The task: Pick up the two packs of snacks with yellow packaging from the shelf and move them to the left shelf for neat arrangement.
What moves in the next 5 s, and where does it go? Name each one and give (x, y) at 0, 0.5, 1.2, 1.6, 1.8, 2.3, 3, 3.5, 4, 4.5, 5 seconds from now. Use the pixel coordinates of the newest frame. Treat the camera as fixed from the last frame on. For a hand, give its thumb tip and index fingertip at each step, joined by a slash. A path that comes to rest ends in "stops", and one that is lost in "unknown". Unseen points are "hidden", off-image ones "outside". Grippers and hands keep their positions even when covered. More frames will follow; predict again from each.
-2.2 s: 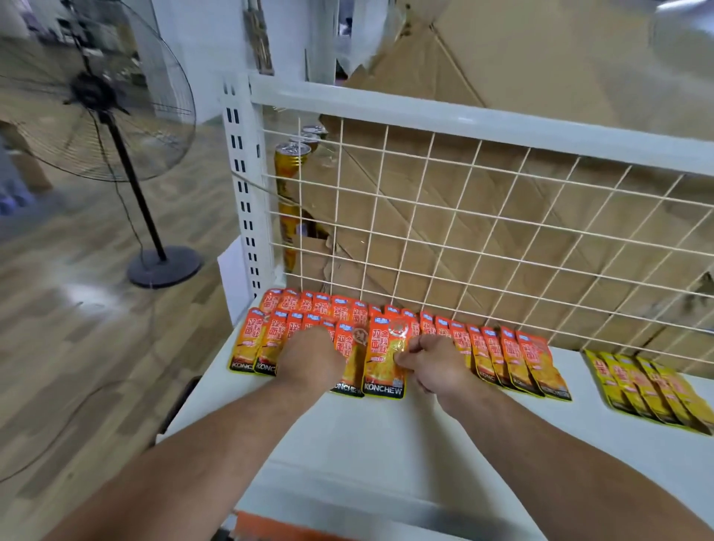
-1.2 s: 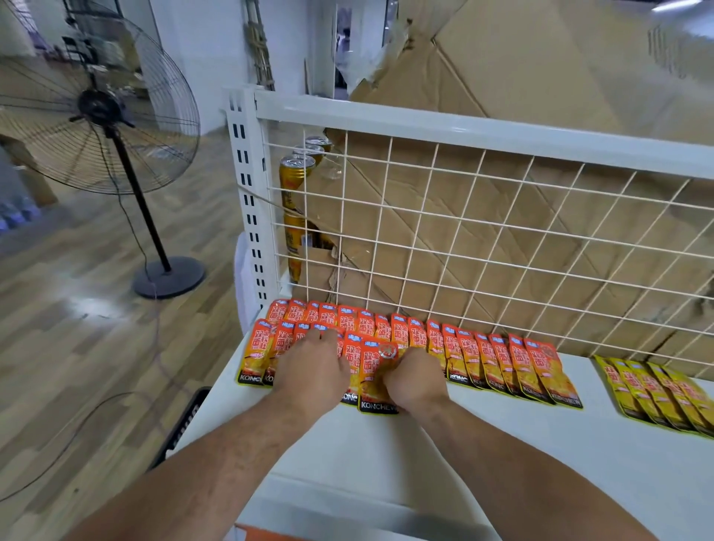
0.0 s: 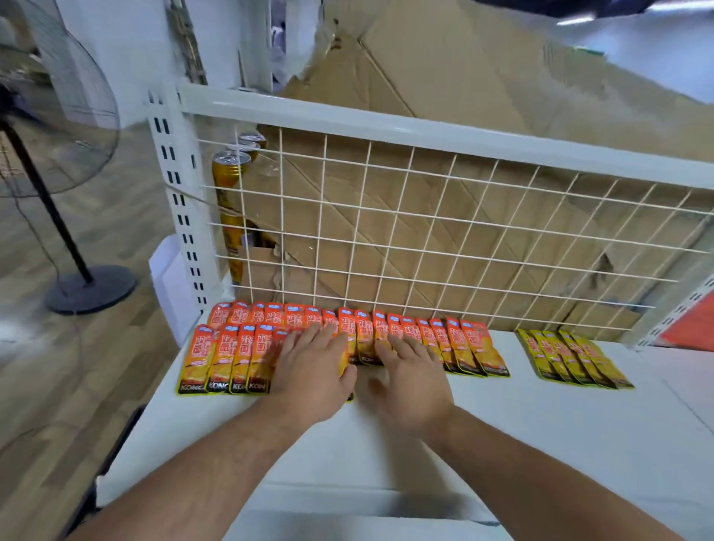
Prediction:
left hand: (355, 362)/(349, 329) (518, 408)/(507, 366) outside outside outside outside outside outside outside outside outside
right hand: (369, 380)/(376, 352) (531, 427)/(530, 394) outside outside outside outside outside outside outside outside outside

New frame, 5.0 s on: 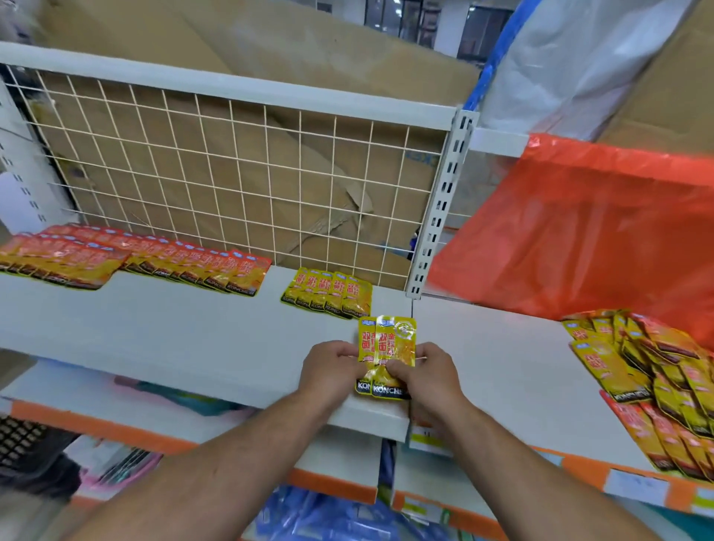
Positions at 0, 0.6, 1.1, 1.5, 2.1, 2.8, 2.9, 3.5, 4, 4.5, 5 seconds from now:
yellow Konchew snack pack: (366, 355) (374, 304) (367, 298) (360, 297) (361, 299) (362, 290) (362, 289) (363, 297) stops
yellow Konchew snack pack: (394, 357) (403, 310) (397, 305) (381, 301) stops
left hand: (364, 373)/(370, 359) (366, 303)/(365, 297) (351, 295)/(351, 290) (349, 297)/(346, 297) (351, 297)/(349, 295) (363, 295)/(356, 288) (363, 298)/(357, 293) (406, 334)/(402, 312) (482, 407)/(479, 372) (600, 424)/(592, 390) (676, 399)/(659, 390)
right hand: (382, 366)/(402, 363) (403, 313)/(410, 309) (396, 307)/(401, 305) (379, 304)/(385, 303) (378, 303)/(394, 302) (381, 301)/(391, 303) (383, 301)/(391, 302) (431, 339)/(438, 330) (515, 430)/(528, 412) (643, 451)/(649, 432) (710, 441)/(701, 421)

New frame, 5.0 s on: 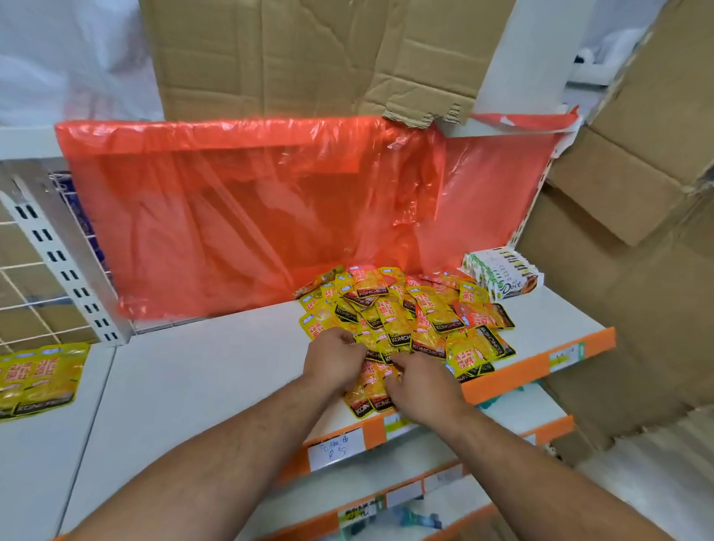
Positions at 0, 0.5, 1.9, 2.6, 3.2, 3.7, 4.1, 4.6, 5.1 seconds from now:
yellow Konchew snack pack: (364, 339) (374, 353) outside outside outside outside outside outside outside
yellow Konchew snack pack: (386, 348) (383, 356) (124, 406) (95, 370) (106, 367) (94, 360) (87, 359) (75, 363) (80, 359)
left hand: (359, 344)/(354, 339) (365, 357)/(370, 358) (38, 466)/(43, 460) outside outside outside outside outside outside
right hand: (387, 369)/(390, 349) (377, 366)/(372, 355) (86, 448)/(83, 451) (67, 389)/(70, 385) (87, 369)/(99, 369) (53, 369)/(57, 377) outside outside outside

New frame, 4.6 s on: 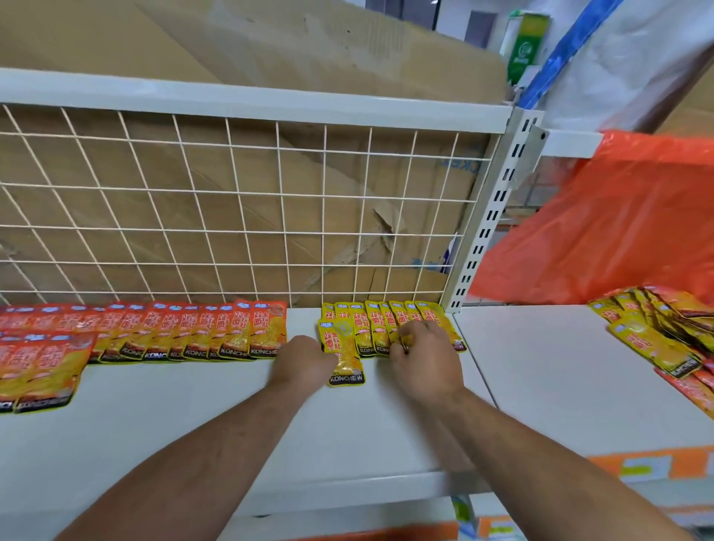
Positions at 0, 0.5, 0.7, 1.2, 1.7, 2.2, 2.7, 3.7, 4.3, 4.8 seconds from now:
yellow Konchew snack pack: (341, 351) (338, 348) (338, 348) (343, 340) (340, 344) (332, 330) (339, 344) stops
left hand: (331, 355)/(319, 368) (326, 349)/(312, 358) (325, 351)/(313, 359) (338, 353)/(326, 339) (345, 373)/(351, 360) (363, 373)/(361, 353) (499, 412)/(494, 365) outside outside/(697, 305) (697, 316)/(698, 313)
right hand: (399, 341)/(399, 331) (400, 336)/(402, 325) (400, 334)/(403, 323) (405, 343)/(407, 328) (416, 363)/(422, 344) (414, 361)/(418, 341) (519, 410)/(535, 376) outside outside (694, 304)/outside

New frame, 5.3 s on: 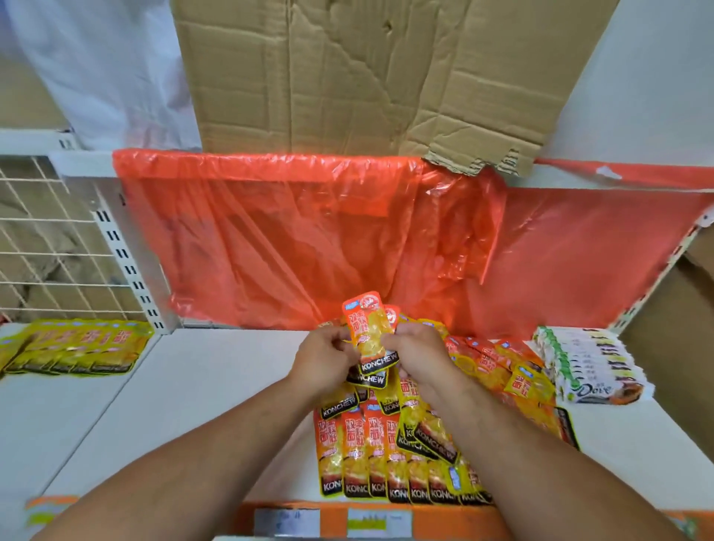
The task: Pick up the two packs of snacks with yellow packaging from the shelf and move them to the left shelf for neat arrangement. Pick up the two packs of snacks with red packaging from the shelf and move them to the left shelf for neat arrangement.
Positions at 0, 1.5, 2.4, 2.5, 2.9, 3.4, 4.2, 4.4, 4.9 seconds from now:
red Konchew snack pack: (369, 371) outside outside outside outside outside outside outside outside
red Konchew snack pack: (370, 331) outside outside outside outside outside outside outside outside
left hand: (352, 349)/(363, 346) outside outside outside outside outside outside outside outside
right hand: (383, 339)/(395, 344) outside outside outside outside outside outside outside outside

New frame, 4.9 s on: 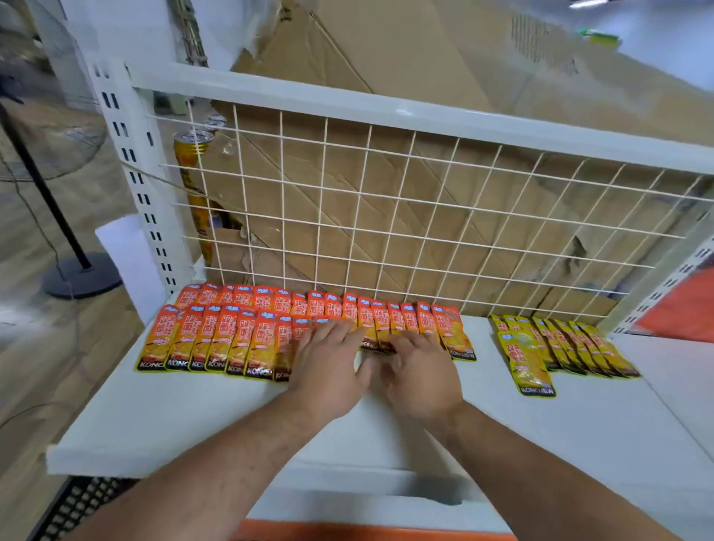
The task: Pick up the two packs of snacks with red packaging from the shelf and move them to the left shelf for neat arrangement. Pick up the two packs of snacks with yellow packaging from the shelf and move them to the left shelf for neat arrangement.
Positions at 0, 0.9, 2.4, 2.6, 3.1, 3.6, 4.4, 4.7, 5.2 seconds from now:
yellow Konchew snack pack: hidden hidden outside outside outside outside outside (707, 423) (627, 392)
yellow Konchew snack pack: hidden hidden outside outside outside outside outside (669, 407) (615, 380)
left hand: (369, 361)/(364, 331) (709, 459)/(672, 405) outside outside outside outside outside (701, 428)/outside (617, 401)/(630, 399)
right hand: (385, 367)/(391, 355) outside outside outside outside outside outside (710, 423)/(711, 413) (644, 391)/(665, 381)

